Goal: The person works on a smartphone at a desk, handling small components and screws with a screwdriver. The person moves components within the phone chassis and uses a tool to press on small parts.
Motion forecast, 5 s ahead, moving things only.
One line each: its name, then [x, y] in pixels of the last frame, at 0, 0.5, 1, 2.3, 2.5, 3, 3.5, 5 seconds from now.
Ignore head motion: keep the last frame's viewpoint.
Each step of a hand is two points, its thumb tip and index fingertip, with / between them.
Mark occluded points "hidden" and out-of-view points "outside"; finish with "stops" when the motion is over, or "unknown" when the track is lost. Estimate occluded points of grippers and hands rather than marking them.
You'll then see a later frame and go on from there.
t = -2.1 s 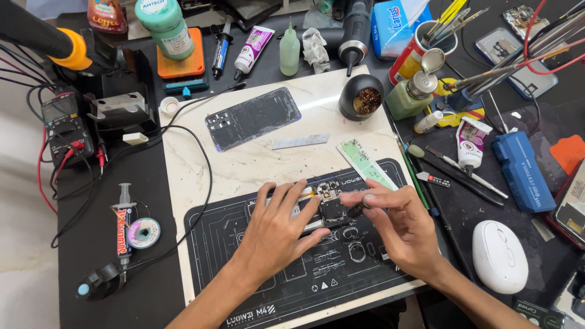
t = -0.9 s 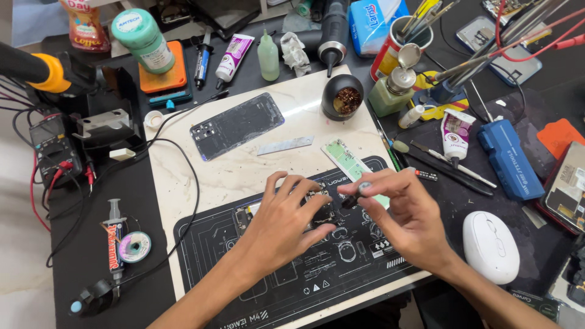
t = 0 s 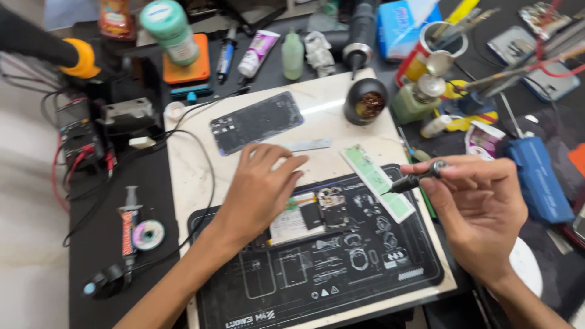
black precision screwdriver with silver cap: [413, 180] [270, 210] [244, 205] [236, 205] [240, 209] [238, 207] [237, 207] [414, 168]
left hand: [300, 178]/[304, 159] [257, 270]/[231, 203] [255, 268]/[230, 206] [259, 268]/[223, 202] [257, 268]/[221, 203] [259, 270]/[223, 202] [258, 272]/[225, 202] [325, 187]/[347, 174]
right hand: [428, 183]/[451, 171] [285, 215]/[287, 199] [258, 211]/[255, 197] [241, 214]/[240, 200] [240, 226]/[243, 201] [248, 218]/[245, 202] [246, 217]/[240, 201] [429, 171]/[461, 152]

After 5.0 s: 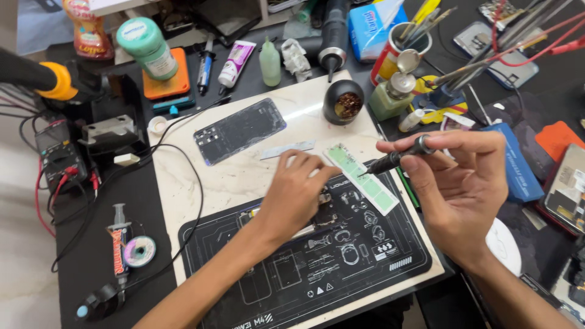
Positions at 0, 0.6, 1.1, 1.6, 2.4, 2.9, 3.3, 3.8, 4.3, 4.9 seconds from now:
black precision screwdriver with silver cap: [395, 158] [259, 241] [257, 246] [258, 256] [244, 255] [248, 258] [250, 261] [241, 257] [256, 238] [263, 230]
left hand: [314, 184]/[335, 170] [253, 274]/[230, 208] [250, 272]/[227, 211] [251, 271]/[228, 209] [251, 271]/[229, 212] [253, 271]/[230, 211] [251, 272]/[230, 213] [250, 274]/[238, 246] [253, 275]/[244, 242] [250, 271]/[237, 247]
right hand: [409, 160]/[436, 139] [273, 248]/[272, 234] [270, 253]/[267, 238] [254, 265]/[265, 248] [260, 267]/[254, 251] [244, 269]/[248, 249] [246, 275]/[249, 258] [258, 265]/[251, 258] [268, 242]/[266, 232] [272, 229]/[277, 211]

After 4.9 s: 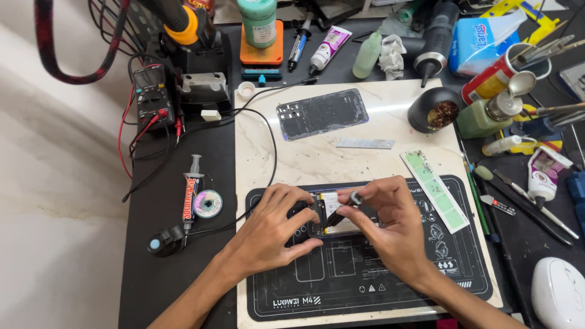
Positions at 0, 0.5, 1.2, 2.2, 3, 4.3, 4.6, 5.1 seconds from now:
black precision screwdriver with silver cap: [342, 210] [350, 225] [349, 227] [337, 240] [351, 238] [408, 218] [406, 219] [402, 222]
left hand: [317, 246]/[312, 220] [316, 247]/[310, 221] [318, 248]/[312, 224] [316, 249]/[310, 226] [317, 245]/[315, 236] [312, 237]/[320, 228] [318, 234]/[322, 226] [321, 232]/[322, 226]
right hand: [350, 212]/[362, 195] [363, 231]/[374, 208] [359, 234]/[371, 212] [347, 252]/[345, 233] [357, 250]/[364, 230] [414, 230]/[441, 204] [412, 231]/[439, 205] [410, 232]/[434, 205]

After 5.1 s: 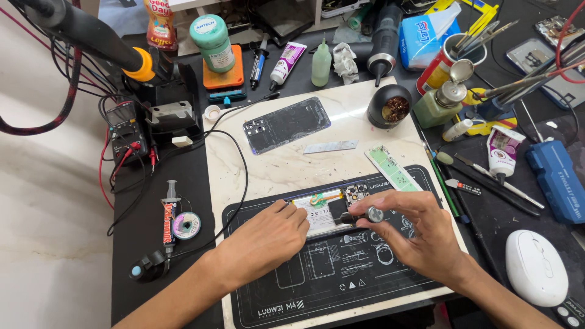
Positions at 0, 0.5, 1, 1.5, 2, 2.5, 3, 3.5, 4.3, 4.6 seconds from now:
black precision screwdriver with silver cap: [357, 217] [321, 230] [302, 232] [316, 231] [490, 147] [462, 142] [452, 148] [452, 152] [441, 160] [352, 206]
left hand: [290, 238]/[291, 232] [292, 257]/[285, 219] [290, 253]/[278, 221] [302, 244]/[293, 235] [395, 194]/[385, 185] [368, 176]/[378, 162] [391, 206]/[394, 169] [402, 209]/[401, 169] [376, 215]/[377, 163] [299, 253]/[292, 190]
right hand: [368, 226]/[381, 197] [327, 243]/[335, 222] [309, 243]/[310, 223] [326, 242]/[335, 220] [508, 147]/[569, 134] [473, 146]/[524, 127] [464, 152]/[510, 131] [463, 158]/[509, 137] [452, 164]/[494, 149] [361, 215]/[376, 200]

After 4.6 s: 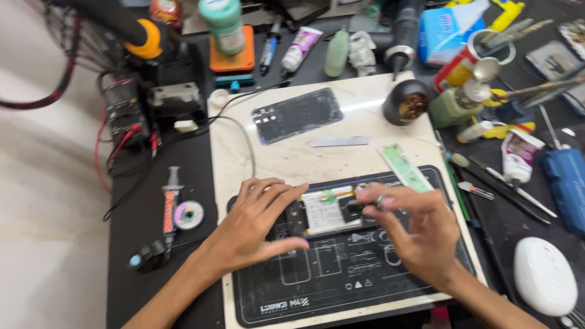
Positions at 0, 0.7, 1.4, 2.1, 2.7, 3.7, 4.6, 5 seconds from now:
black precision screwdriver with silver cap: [366, 205] [301, 216] [276, 227] [276, 227] [287, 210] [431, 149] [529, 118] [504, 129]
left hand: [306, 248]/[303, 184] [292, 251]/[285, 192] [288, 249]/[285, 200] [290, 248]/[286, 205] [295, 249]/[283, 200] [298, 214]/[293, 206] [394, 183]/[406, 173] [378, 194]/[408, 169]
right hand: [374, 214]/[393, 200] [311, 221]/[313, 210] [274, 236]/[282, 219] [282, 241]/[279, 225] [290, 225]/[289, 207] [447, 146]/[468, 125] [542, 121]/outside [521, 129]/[561, 106]

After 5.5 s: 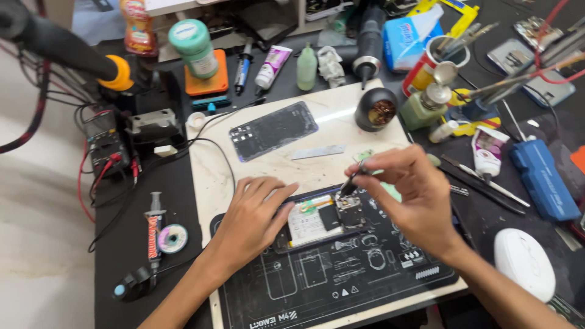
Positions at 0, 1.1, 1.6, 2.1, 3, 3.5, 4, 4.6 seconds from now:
black precision screwdriver with silver cap: [354, 180] [269, 218] [265, 219] [259, 218] [262, 213] [269, 213] stops
left hand: [292, 212]/[295, 185] [283, 262]/[259, 209] [281, 264]/[260, 209] [280, 263]/[256, 205] [284, 269]/[260, 206] [277, 247]/[265, 220] [273, 242]/[263, 220] [269, 238]/[263, 230]
right hand: [363, 183]/[372, 164] [276, 225]/[279, 212] [261, 233]/[268, 215] [265, 235]/[266, 213] [271, 222]/[266, 206] [282, 220]/[276, 206] [283, 221]/[279, 209] [286, 219]/[282, 209]

